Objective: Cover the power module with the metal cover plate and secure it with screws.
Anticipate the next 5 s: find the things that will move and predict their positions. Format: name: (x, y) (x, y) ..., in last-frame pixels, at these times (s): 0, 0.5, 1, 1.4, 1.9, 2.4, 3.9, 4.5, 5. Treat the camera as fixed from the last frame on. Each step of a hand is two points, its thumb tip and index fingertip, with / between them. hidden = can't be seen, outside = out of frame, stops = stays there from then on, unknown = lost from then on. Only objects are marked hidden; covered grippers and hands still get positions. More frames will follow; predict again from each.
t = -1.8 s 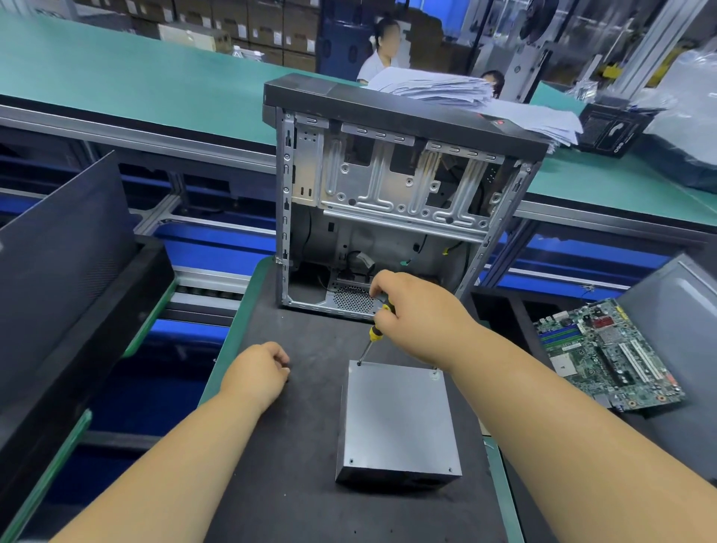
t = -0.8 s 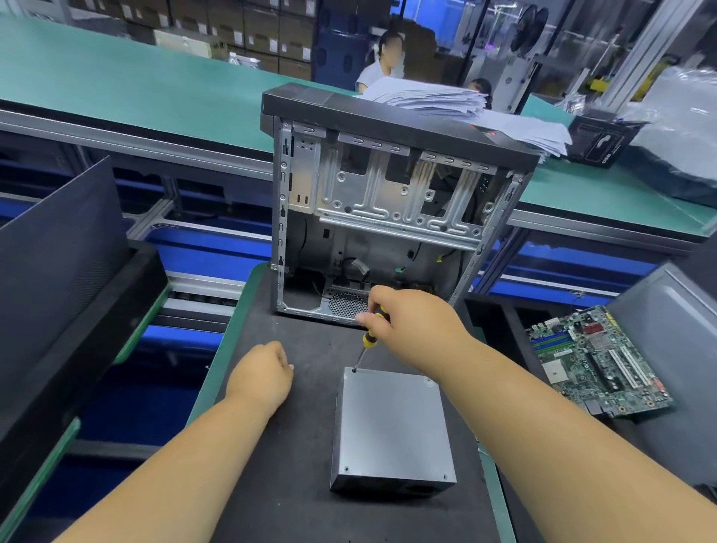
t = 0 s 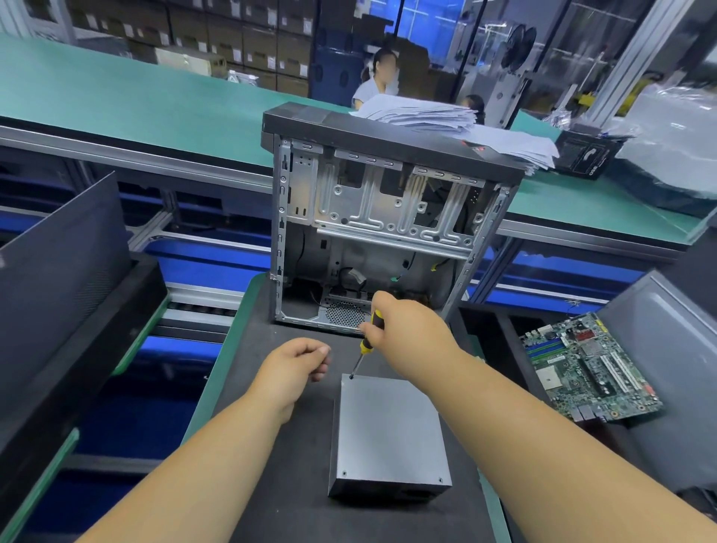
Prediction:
yellow and black screwdriver: (367, 344) (406, 327) (492, 343) (531, 358) (524, 357) (500, 342) (454, 353) stops
small black screw: hidden (357, 346) (413, 358) (437, 361) (444, 368) (459, 357) (435, 383) stops
left hand: (322, 351)/(329, 355) (354, 350)/(358, 348) (409, 363)/(414, 361) (435, 364)/(438, 362) (436, 374)/(444, 372) (429, 350)/(438, 347) (432, 389)/(427, 382) stops
right hand: (362, 320)/(382, 320) (422, 303)/(429, 312) (507, 319)/(514, 327) (545, 340)/(555, 346) (542, 333)/(553, 345) (521, 326)/(527, 329) (449, 327)/(451, 326) (440, 316)/(459, 316) (451, 325)/(454, 318)

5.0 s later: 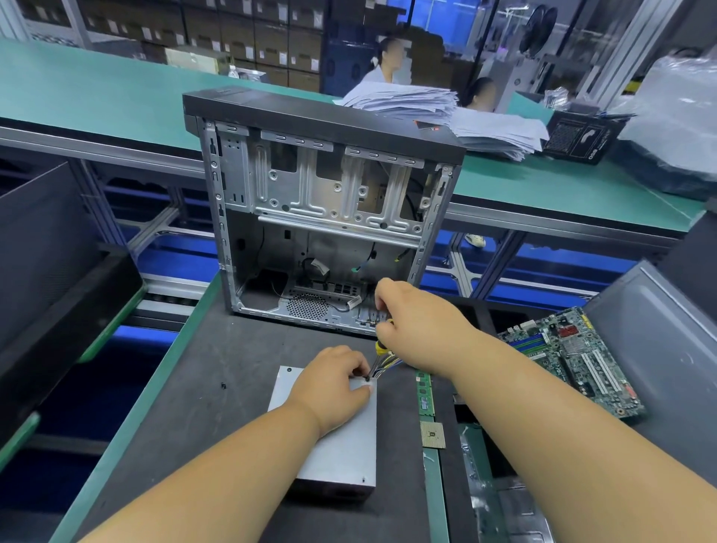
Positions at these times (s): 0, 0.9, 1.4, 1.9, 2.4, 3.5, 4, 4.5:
right hand: (380, 316)/(385, 308) (380, 319)/(387, 322) (375, 316)/(381, 313) (379, 311)/(390, 312) (386, 304)/(404, 324) (376, 308)/(394, 320) (380, 317)/(384, 317) (375, 315)/(390, 315)

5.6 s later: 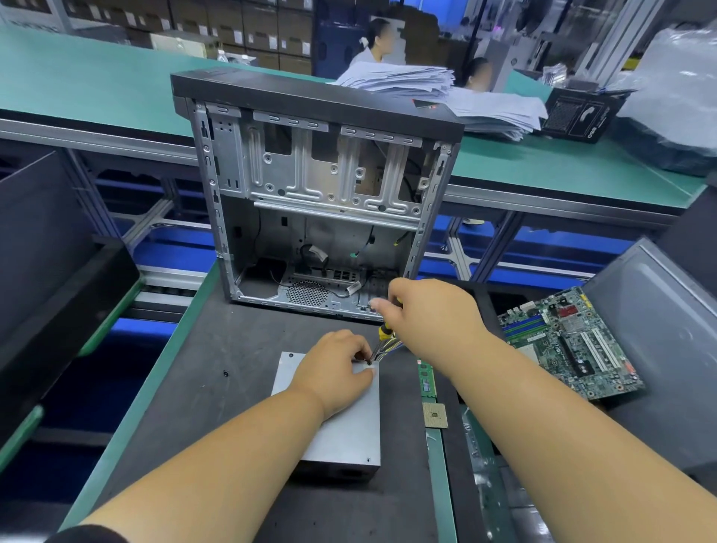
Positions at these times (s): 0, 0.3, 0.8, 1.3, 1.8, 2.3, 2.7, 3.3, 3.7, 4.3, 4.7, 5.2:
yellow and black screwdriver: (385, 333) (386, 334) (382, 332) (382, 330) (373, 315) (351, 312) (353, 320) (367, 321) (401, 346) (414, 371) (412, 396) (403, 446)
small black screw: hidden hidden hidden hidden hidden hidden (219, 372) (280, 363) (333, 355) (348, 379) (364, 424) (369, 472)
left hand: (372, 368)/(370, 362) (373, 367)/(370, 361) (372, 365)/(370, 359) (373, 367)/(370, 362) (303, 331)/(308, 316) (216, 375)/(229, 365) (222, 372)/(222, 373) (283, 338)/(287, 328) (327, 355)/(333, 353) (340, 382)/(350, 382) (353, 392)/(367, 383) (363, 471)/(374, 458)
right hand: (376, 295)/(400, 307) (373, 298)/(393, 305) (374, 304)/(395, 301) (379, 304)/(398, 300) (378, 289)/(393, 293) (359, 292)/(367, 297) (360, 301)/(367, 305) (394, 301)/(396, 309) (428, 325)/(430, 331) (445, 353)/(444, 351) (439, 379)/(437, 378) (417, 426)/(419, 423)

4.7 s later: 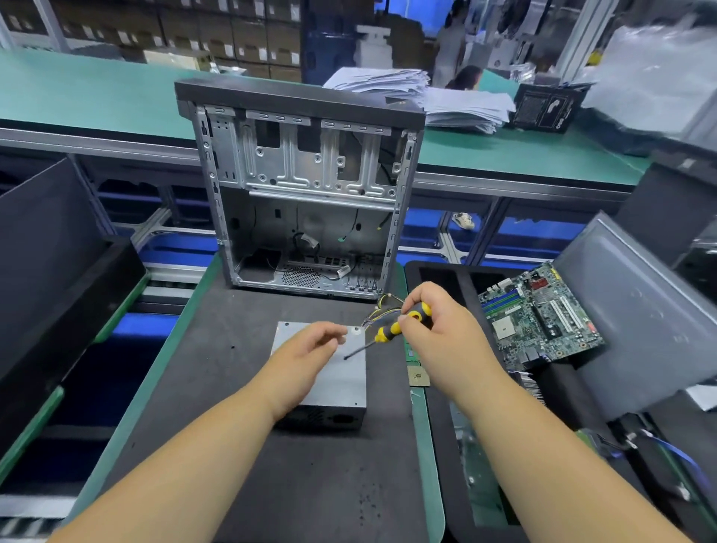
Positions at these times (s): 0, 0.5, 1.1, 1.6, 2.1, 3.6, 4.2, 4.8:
yellow and black screwdriver: (384, 334) (379, 374) (373, 373) (366, 371) (366, 374) stops
small black screw: (346, 357) (354, 404) (352, 405) (354, 400) (354, 404) stops
left hand: (339, 342)/(351, 335) (351, 411)/(360, 399) (356, 409)/(355, 402) (360, 406)/(356, 402) (361, 409)/(355, 404) (361, 409)/(355, 403) (360, 407)/(354, 402) (354, 409)/(355, 403)
right hand: (406, 319)/(404, 317) (390, 358)/(392, 355) (381, 354)/(378, 352) (397, 354)/(368, 353) (368, 339)/(385, 353) (366, 337)/(377, 339) (355, 336)/(374, 328) (363, 346)/(364, 325)

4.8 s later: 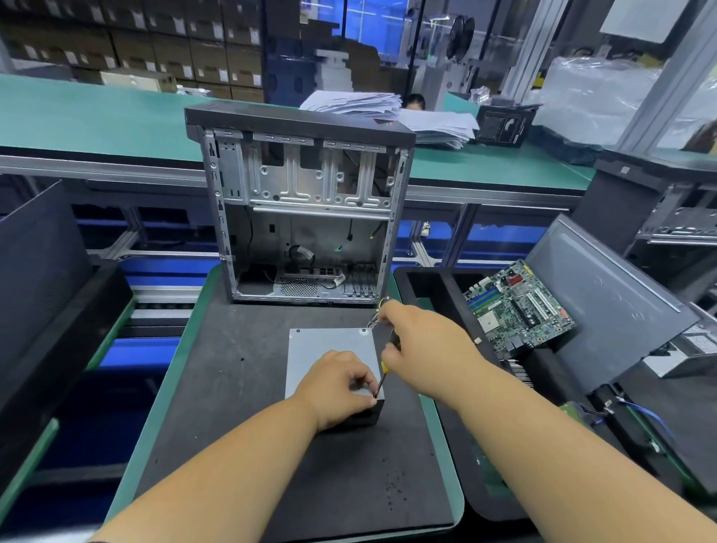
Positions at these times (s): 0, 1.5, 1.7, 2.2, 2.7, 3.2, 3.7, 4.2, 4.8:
yellow and black screwdriver: (385, 365) (389, 366) (389, 366) (384, 365) (387, 365) (385, 365) (389, 364) (384, 360) (386, 305)
left hand: (375, 401)/(376, 394) (366, 397)/(377, 393) (366, 398)/(376, 394) (366, 397)/(377, 392) (366, 396)/(376, 393) (366, 398)/(376, 392) (367, 396)/(375, 392) (366, 395)/(375, 391) (367, 383)/(372, 374)
right hand: (386, 338)/(383, 320) (391, 327)/(386, 332) (376, 322)/(397, 338) (384, 334)/(372, 320) (376, 327)/(391, 334) (383, 337)/(374, 327) (376, 331)/(391, 335) (375, 332)/(394, 331) (393, 280)/(405, 292)

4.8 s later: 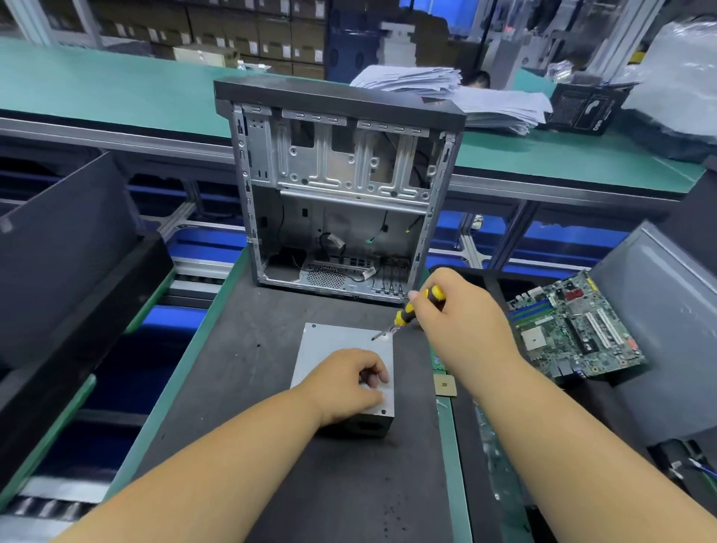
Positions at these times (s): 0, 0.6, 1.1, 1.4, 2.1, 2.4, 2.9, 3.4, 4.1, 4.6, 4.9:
yellow and black screwdriver: (404, 317) (367, 293) (372, 287) (349, 284) (309, 290) (306, 298) (317, 311) (300, 359) (295, 362) (291, 369) (289, 368)
small black screw: hidden hidden hidden hidden (275, 310) (276, 315) (291, 335) (275, 399) (286, 400) stops
left hand: (377, 395)/(384, 386) (263, 346)/(258, 340) (263, 333)/(263, 336) (283, 320)/(288, 316) (270, 314)/(277, 310) (271, 317)/(277, 314) (284, 333)/(292, 336) (278, 385)/(292, 381) (288, 399)/(295, 397) stops
right hand: (416, 289)/(428, 304) (381, 283)/(382, 285) (387, 277)/(388, 277) (373, 271)/(372, 276) (334, 279)/(329, 281) (330, 291)/(323, 290) (342, 291)/(337, 295) (310, 334)/(310, 336) (302, 342)/(300, 339) (278, 340)/(311, 342) (284, 337)/(277, 332)

